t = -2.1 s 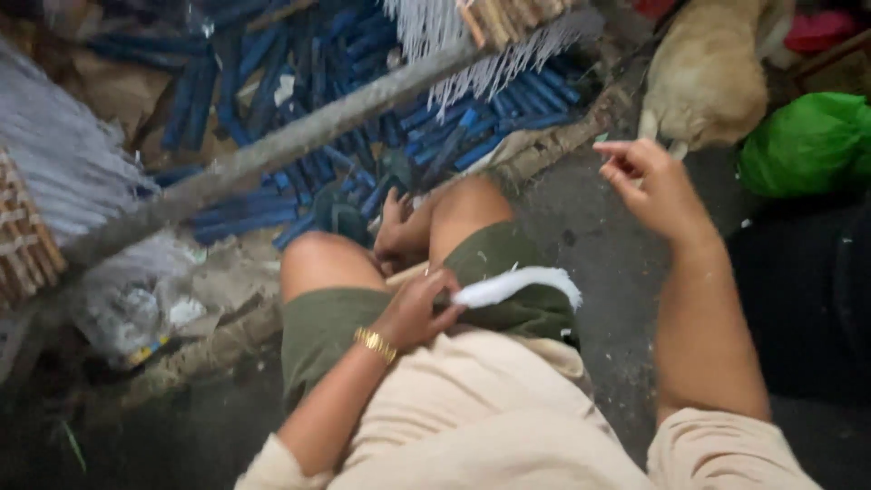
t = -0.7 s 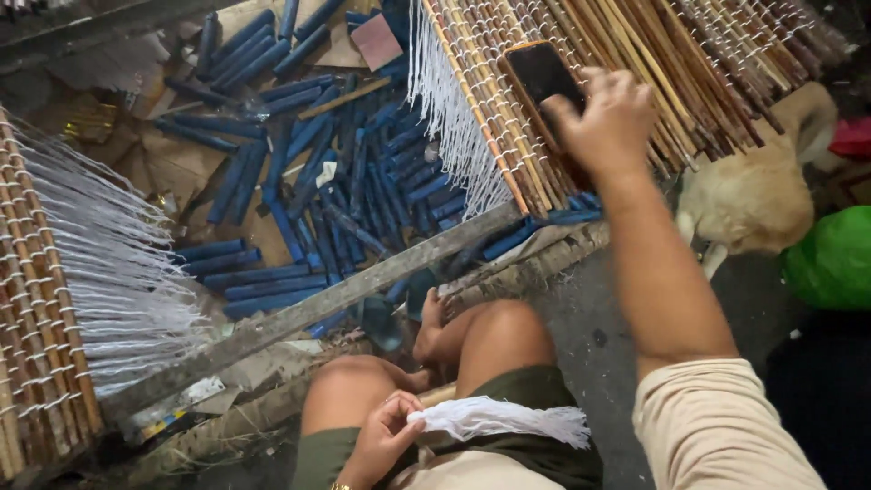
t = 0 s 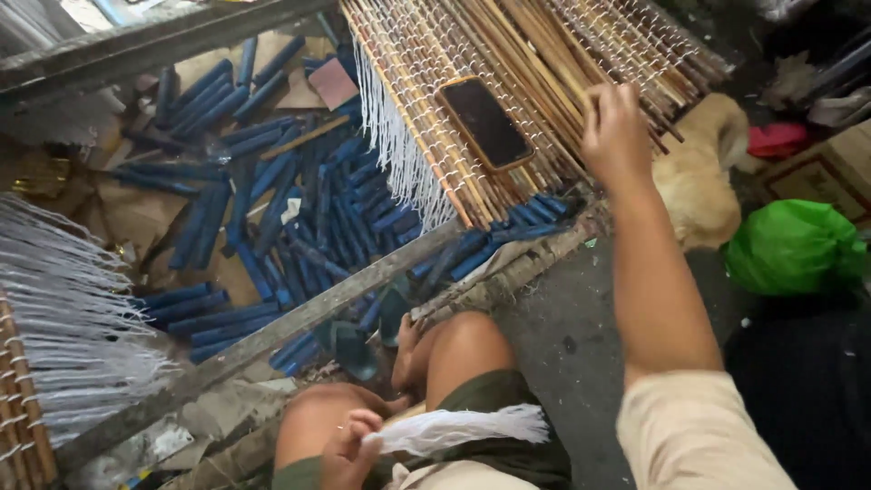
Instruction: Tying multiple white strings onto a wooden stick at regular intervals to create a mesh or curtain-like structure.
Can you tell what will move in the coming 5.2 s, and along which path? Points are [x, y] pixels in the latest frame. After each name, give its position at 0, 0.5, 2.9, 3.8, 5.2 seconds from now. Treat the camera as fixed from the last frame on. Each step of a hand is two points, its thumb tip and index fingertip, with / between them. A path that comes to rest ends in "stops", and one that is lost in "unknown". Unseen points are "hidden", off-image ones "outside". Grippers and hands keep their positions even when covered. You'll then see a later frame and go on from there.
bundle of white strings: [459, 429] [156, 474] [374, 417] [503, 271] outside
long wooden stick: [561, 61] [455, 310] hidden [383, 198] [425, 476]
left hand: [376, 439]/[373, 439] [155, 446]/[172, 430] [463, 369]/[458, 348] [362, 422]/[342, 428] outside
right hand: [591, 110]/[588, 103] [581, 318]/[588, 322] unknown

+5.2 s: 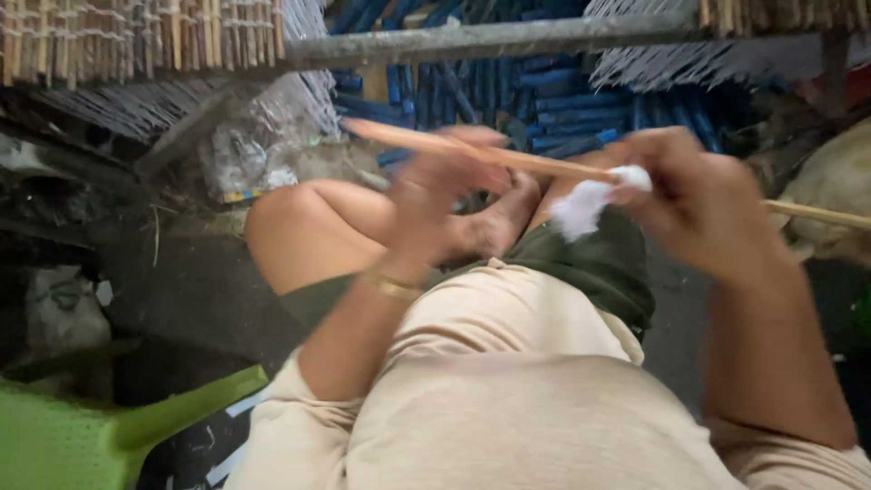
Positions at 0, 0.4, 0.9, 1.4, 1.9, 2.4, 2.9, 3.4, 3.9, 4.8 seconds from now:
bundle of white strings: [593, 197] [534, 180] [550, 181] [552, 184] [549, 194] [541, 172] [554, 182] [541, 179] [538, 177] [545, 166]
long wooden stick: [606, 176] [491, 130] [473, 129] [474, 122] [481, 125] [450, 124] [468, 132] [475, 123] [485, 130] [488, 88]
left hand: [484, 167]/[485, 147] [486, 152]/[478, 151] [529, 173]/[538, 168] [529, 175]/[545, 167] [474, 163]/[474, 139] [527, 173]/[530, 153] [525, 172]/[527, 169] [496, 157]/[512, 147] [489, 152]/[502, 145] [321, 90]/[330, 63]
right hand: [621, 190]/[617, 161] [610, 137]/[588, 125] [595, 160]/[570, 144] [580, 167]/[621, 190] [581, 158]/[594, 169] [577, 141]/[566, 151] [563, 154]/[574, 156] [563, 148]/[576, 153] [588, 148]/[573, 131] [598, 127]/[605, 113]

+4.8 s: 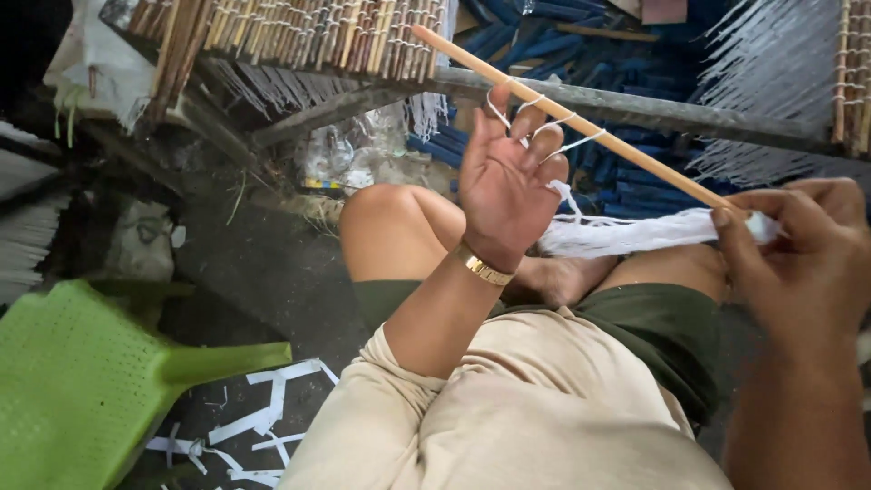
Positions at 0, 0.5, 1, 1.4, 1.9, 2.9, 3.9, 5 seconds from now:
bundle of white strings: [656, 231] [711, 227] [757, 223] [683, 245] [691, 242] [689, 239] [686, 249] [672, 246]
long wooden stick: [619, 147] [636, 110] [648, 82] [553, 109] [532, 103] [533, 98] [531, 98] [556, 95]
left hand: [481, 113]/[501, 93] [486, 140]/[503, 176] [675, 182]/[696, 178] [686, 213]/[656, 223] [674, 221]/[639, 227] [660, 205]/[666, 204] [646, 192]/[648, 179] [510, 111]/[535, 113]

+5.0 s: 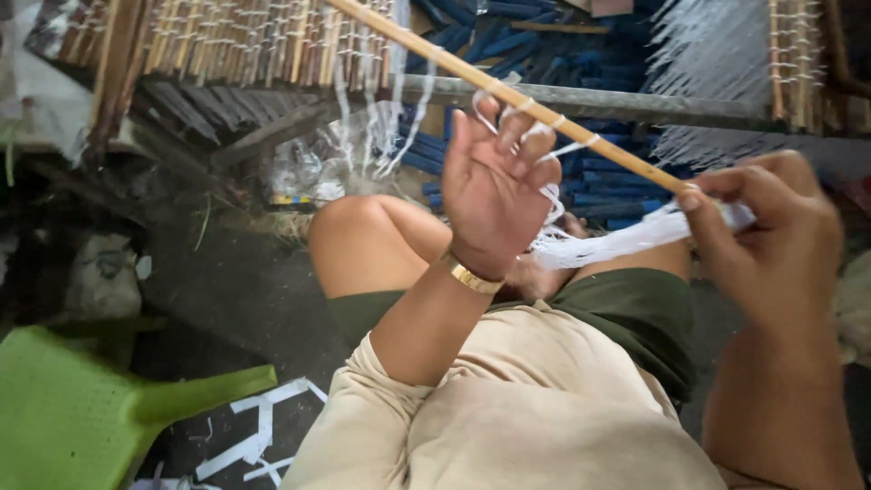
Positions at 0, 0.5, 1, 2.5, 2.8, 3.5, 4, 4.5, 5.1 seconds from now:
bundle of white strings: [637, 235] [704, 226] [684, 225] [655, 218] [665, 217] [653, 228] [670, 196] [660, 203] [660, 202]
long wooden stick: [510, 95] [616, 51] [543, 98] [485, 78] [492, 74] [483, 76] [511, 52] [519, 46] [520, 41]
left hand: [464, 116]/[488, 116] [459, 159]/[479, 190] [655, 195]/[675, 177] [641, 193]/[656, 193] [654, 206]/[666, 198] [595, 156]/[606, 161] [626, 151]/[630, 135] [601, 122]/[616, 112] [617, 137]/[609, 138]
right hand: [689, 188]/[696, 186] [765, 157]/[777, 156] [749, 209]/[727, 166] [703, 193]/[694, 186] [689, 195]/[697, 195] [709, 186]/[728, 194] [711, 147]/[747, 165] [712, 140]/[745, 161] [715, 137]/[747, 155]

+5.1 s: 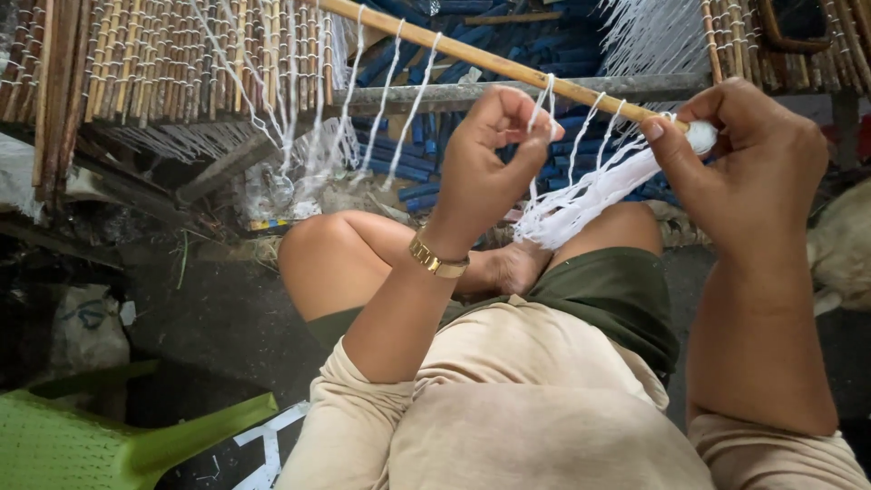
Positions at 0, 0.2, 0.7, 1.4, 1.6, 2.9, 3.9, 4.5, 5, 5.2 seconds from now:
bundle of white strings: [610, 186] [613, 182] [586, 180] [640, 151] [624, 140] [585, 244] [603, 273] stops
long wooden stick: [449, 46] [447, 45] [434, 50] outside [490, 37] [317, 102] [327, 46] outside outside outside
left hand: [549, 132]/[542, 134] [550, 120]/[559, 127] [442, 99]/[457, 76] [464, 187]/[471, 181] [578, 150]/[587, 127] [486, 141]/[508, 139] [561, 159]/[570, 148] [499, 193]/[503, 221] [499, 231]/[500, 238] [503, 231]/[506, 239]
right hand: [651, 117]/[683, 130] [649, 116]/[678, 133] [635, 120]/[659, 125] [696, 63]/[717, 55] [688, 75]/[673, 85] [687, 256]/[682, 249] [626, 171]/[612, 143] outside outside outside

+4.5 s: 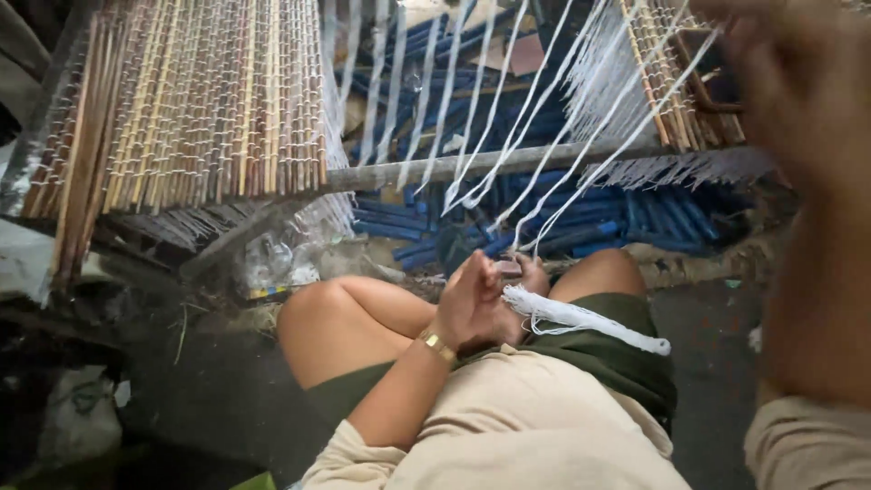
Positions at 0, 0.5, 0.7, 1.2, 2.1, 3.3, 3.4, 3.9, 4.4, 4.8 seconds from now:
long wooden stick: [524, 76] [621, 40] [649, 29] [632, 37] [649, 52] [659, 88] stops
left hand: [480, 252]/[486, 277] [487, 285]/[489, 292] [491, 284]/[495, 292] [490, 290]/[492, 296] [481, 304]/[482, 314] stops
right hand: [737, 23]/[713, 35] outside [678, 64]/[680, 53] [651, 120]/[654, 102] [654, 118]/[678, 105] [725, 148]/[729, 135] [725, 150]/[728, 137] [691, 157]/[701, 134] [688, 163]/[709, 127] [697, 154]/[697, 135]

